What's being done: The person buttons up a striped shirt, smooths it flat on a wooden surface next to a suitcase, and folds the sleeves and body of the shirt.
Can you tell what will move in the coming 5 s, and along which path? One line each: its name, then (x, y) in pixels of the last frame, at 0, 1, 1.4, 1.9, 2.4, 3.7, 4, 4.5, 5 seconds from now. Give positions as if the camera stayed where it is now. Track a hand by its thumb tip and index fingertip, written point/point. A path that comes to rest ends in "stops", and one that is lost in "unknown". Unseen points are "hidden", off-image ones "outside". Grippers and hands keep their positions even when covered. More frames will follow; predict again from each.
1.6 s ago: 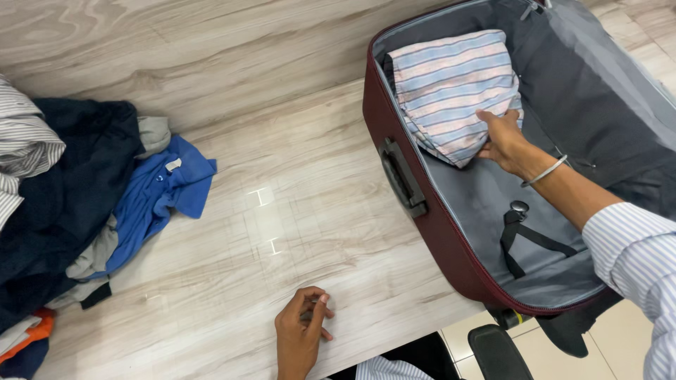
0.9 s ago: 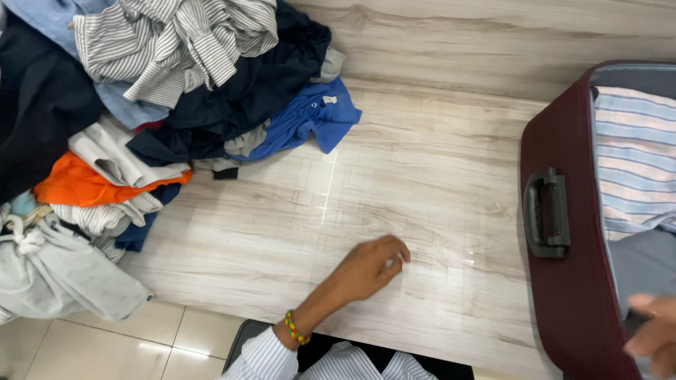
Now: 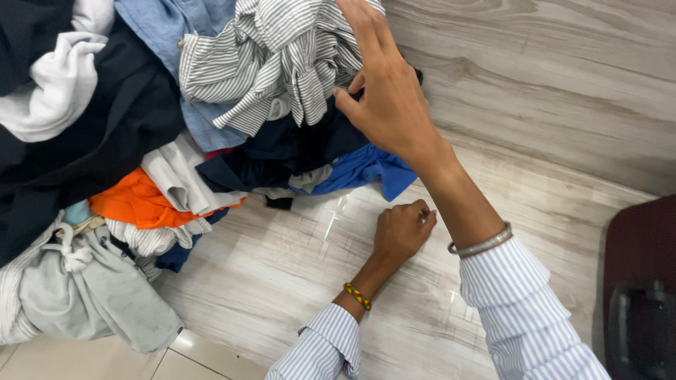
grey and white striped button-up shirt: (277, 58) (488, 188) (538, 199) (503, 229) (486, 202) (491, 206) (489, 205) (477, 199) (487, 217)
left hand: (434, 214)/(427, 215) (438, 222)/(430, 222) (460, 249)/(444, 247) (458, 256)/(454, 250) (452, 254)/(444, 251) (440, 239)/(428, 221) (436, 235)/(427, 225) (408, 211)/(395, 202) (436, 242)/(425, 218)
right hand: (337, 94)/(342, 10) (621, 217)/(593, 211) outside/(639, 224) (616, 254)/(617, 252) (455, 232)/(449, 222) (499, 319)/(498, 274) (478, 309)/(484, 255) (476, 293)/(494, 219) (451, 279)/(430, 250)

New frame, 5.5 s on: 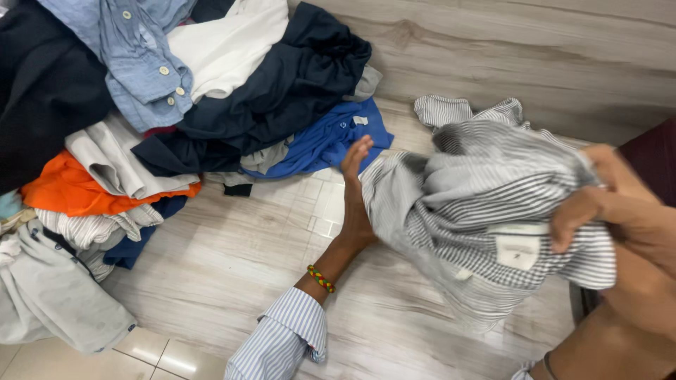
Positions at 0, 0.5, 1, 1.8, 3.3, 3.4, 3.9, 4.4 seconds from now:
grey and white striped button-up shirt: (486, 206) (447, 169) (354, 215) (405, 273) (441, 283) (439, 268) (428, 231) (478, 215)
left hand: (401, 192)/(363, 153) (377, 187)/(379, 172) (448, 238)/(424, 187) (463, 153)/(402, 77) (431, 165)/(419, 110) (434, 144)/(424, 101) (405, 129)/(394, 148) (410, 41)/(418, 40)
right hand: (562, 227)/(550, 221) (406, 269)/(404, 158) (454, 238)/(432, 164) (483, 298)/(492, 247) (496, 199)/(499, 179) (485, 171)/(492, 158) (457, 154)/(451, 155) (654, 76)/(653, 59)

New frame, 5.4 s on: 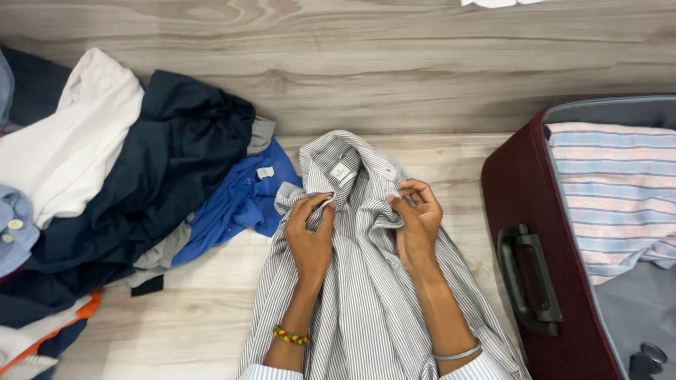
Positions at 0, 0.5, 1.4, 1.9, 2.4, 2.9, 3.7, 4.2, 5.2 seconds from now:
grey and white striped button-up shirt: (368, 274) (365, 282) (358, 290) (363, 289) (361, 292) (360, 290) (360, 291) (367, 289) (366, 292)
left hand: (331, 207)/(328, 193) (329, 212)/(333, 195) (344, 215)/(341, 201) (349, 216)/(343, 201) (354, 221)/(354, 209) (350, 219)/(348, 210) (345, 218)/(348, 208) (347, 218)/(356, 200) (351, 217)/(356, 203)
right hand: (388, 200)/(401, 185) (388, 203)/(391, 182) (359, 214)/(354, 201) (365, 207)/(366, 198) (361, 211)/(365, 206) (357, 216)/(358, 205) (353, 220)/(358, 211) (358, 215)/(360, 204) (358, 215)/(361, 209)

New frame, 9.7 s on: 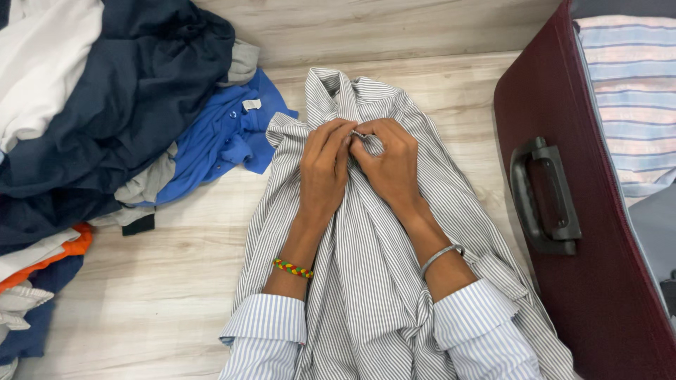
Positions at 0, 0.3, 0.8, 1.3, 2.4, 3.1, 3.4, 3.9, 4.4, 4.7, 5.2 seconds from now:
left hand: (348, 139)/(352, 123) (349, 140)/(349, 127) (348, 142)/(348, 134) (353, 146)/(352, 127) (346, 143)/(343, 133) (342, 145)/(346, 125) (348, 145)/(343, 130) (351, 146)/(343, 135) (337, 135)/(333, 122) (341, 140)/(336, 116) (346, 145)/(340, 117)
right hand: (354, 138)/(360, 129) (356, 137)/(359, 128) (355, 136)/(355, 133) (361, 137)/(359, 135) (354, 140)/(352, 129) (351, 143)/(355, 135) (352, 141)/(355, 136) (355, 142)/(356, 135) (352, 145)/(340, 121) (349, 145)/(343, 113) (355, 141)/(346, 114)

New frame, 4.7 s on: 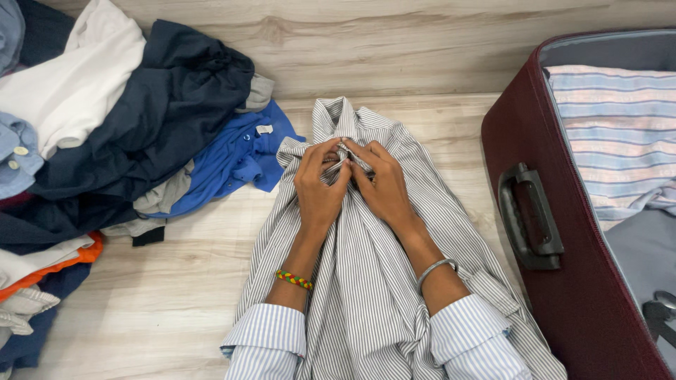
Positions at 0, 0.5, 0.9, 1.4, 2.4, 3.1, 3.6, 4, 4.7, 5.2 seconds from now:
left hand: (343, 161)/(340, 140) (347, 166)/(344, 140) (364, 194)/(364, 165) (363, 172)/(357, 155) (334, 165)/(330, 156) (345, 166)/(342, 156) (344, 166)/(342, 158) (344, 165)/(344, 158) stops
right hand: (350, 166)/(346, 138) (356, 163)/(348, 138) (382, 154)/(376, 130) (379, 151)/(388, 119) (352, 164)/(357, 148) (354, 162)/(358, 144) (360, 155)/(360, 142) (350, 162)/(357, 145) (345, 166)/(349, 149) (348, 165)/(353, 153)

